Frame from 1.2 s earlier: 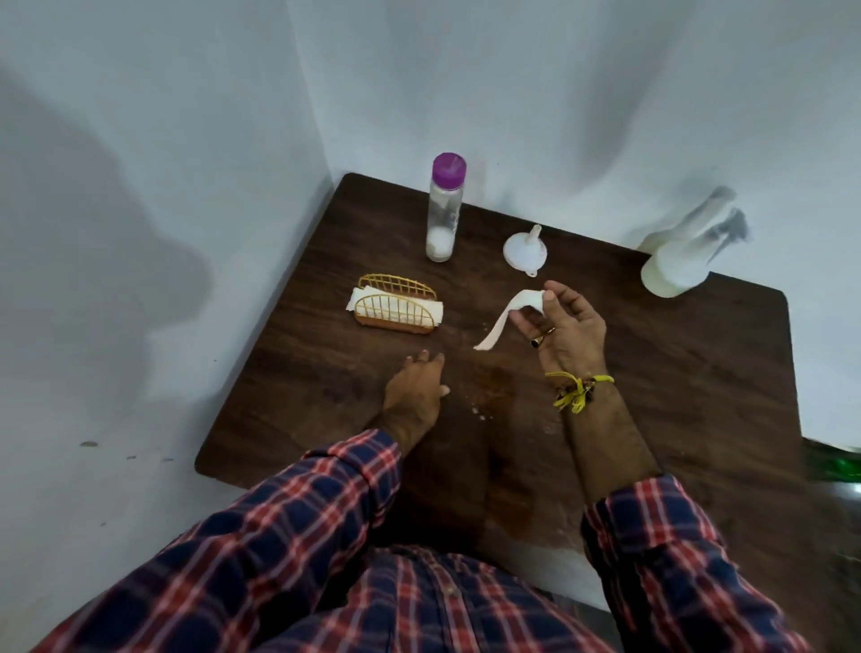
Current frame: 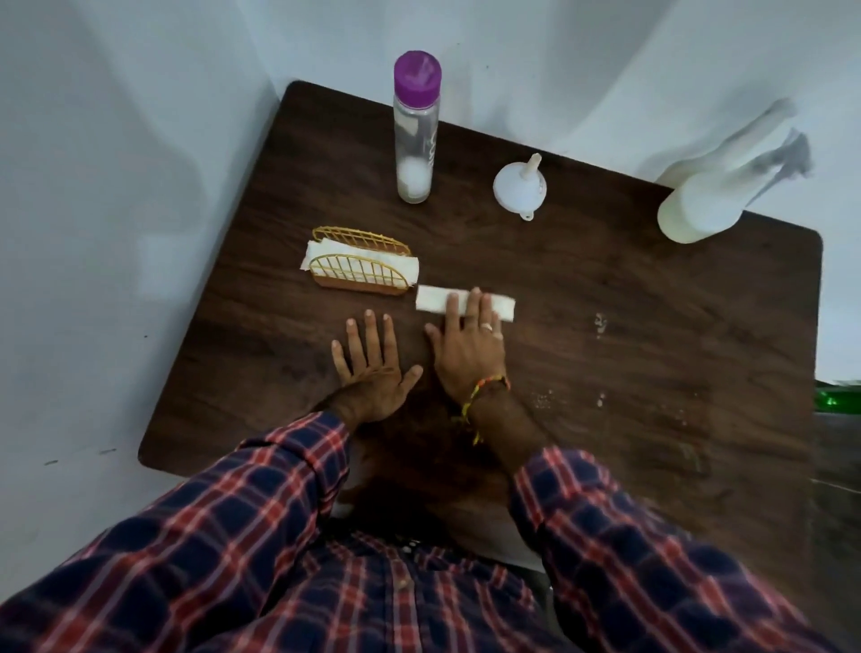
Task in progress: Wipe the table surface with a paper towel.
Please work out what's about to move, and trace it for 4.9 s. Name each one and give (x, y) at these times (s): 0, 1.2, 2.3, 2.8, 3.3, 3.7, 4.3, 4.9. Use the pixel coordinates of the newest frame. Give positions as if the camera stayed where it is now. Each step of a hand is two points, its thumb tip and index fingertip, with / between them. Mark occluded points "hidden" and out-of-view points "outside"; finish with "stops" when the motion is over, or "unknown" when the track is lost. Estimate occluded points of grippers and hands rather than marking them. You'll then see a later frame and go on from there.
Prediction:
folded white paper towel: (465, 303) (447, 416) (596, 382) (559, 314) (544, 293) (575, 334) (635, 459) (654, 410)
left hand: (420, 364)/(385, 317) (418, 360)/(387, 320) (498, 380)/(480, 335) (497, 379)/(480, 334) (499, 380)/(481, 334) (498, 380)/(479, 333) (544, 404)/(539, 351) (535, 408)/(536, 346)
right hand: (435, 327)/(459, 301) (410, 450)/(441, 417) (542, 391)/(584, 373) (518, 337)/(550, 308) (516, 314)/(532, 283) (541, 350)/(567, 322) (596, 466)/(618, 445) (608, 404)/(635, 395)

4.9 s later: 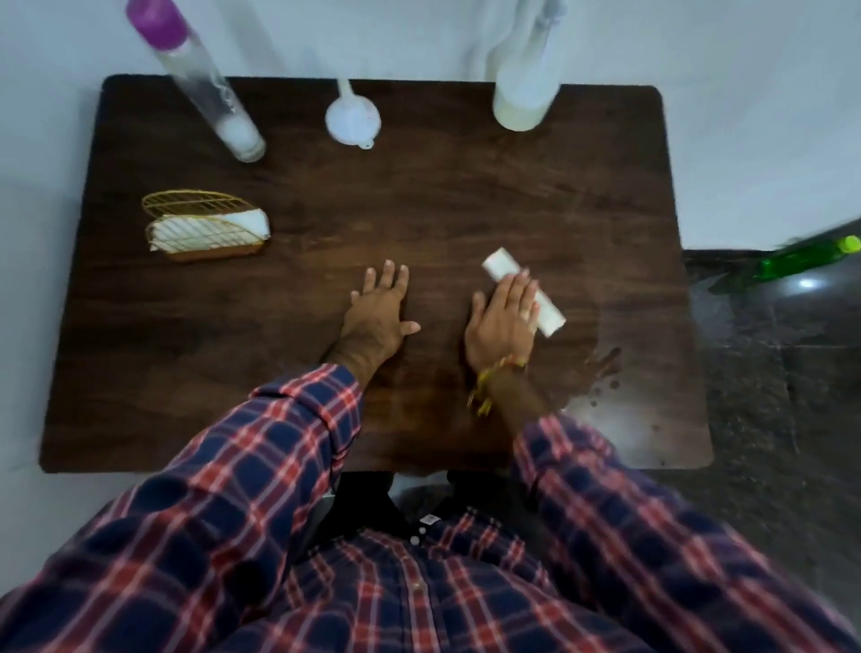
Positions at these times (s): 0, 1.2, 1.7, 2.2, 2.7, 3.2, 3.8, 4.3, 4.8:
folded white paper towel: (525, 292) (424, 380) (624, 387) (771, 298) (675, 248) hidden hidden hidden hidden
left hand: (414, 322)/(401, 264) (370, 365)/(376, 318) (530, 349)/(534, 303) (688, 279)/(670, 251) (677, 280)/(664, 250) (679, 277)/(669, 253) (408, 313)/(413, 305) (316, 323)/(318, 301) (301, 359)/(269, 297)
right hand: (478, 298)/(510, 285) (439, 389)/(454, 391) (643, 389)/(648, 390) (781, 301)/(781, 297) (708, 257)/(715, 251) (722, 286)/(723, 278) (537, 338)/(523, 331) (432, 301)/(439, 307) (305, 267)/(319, 231)

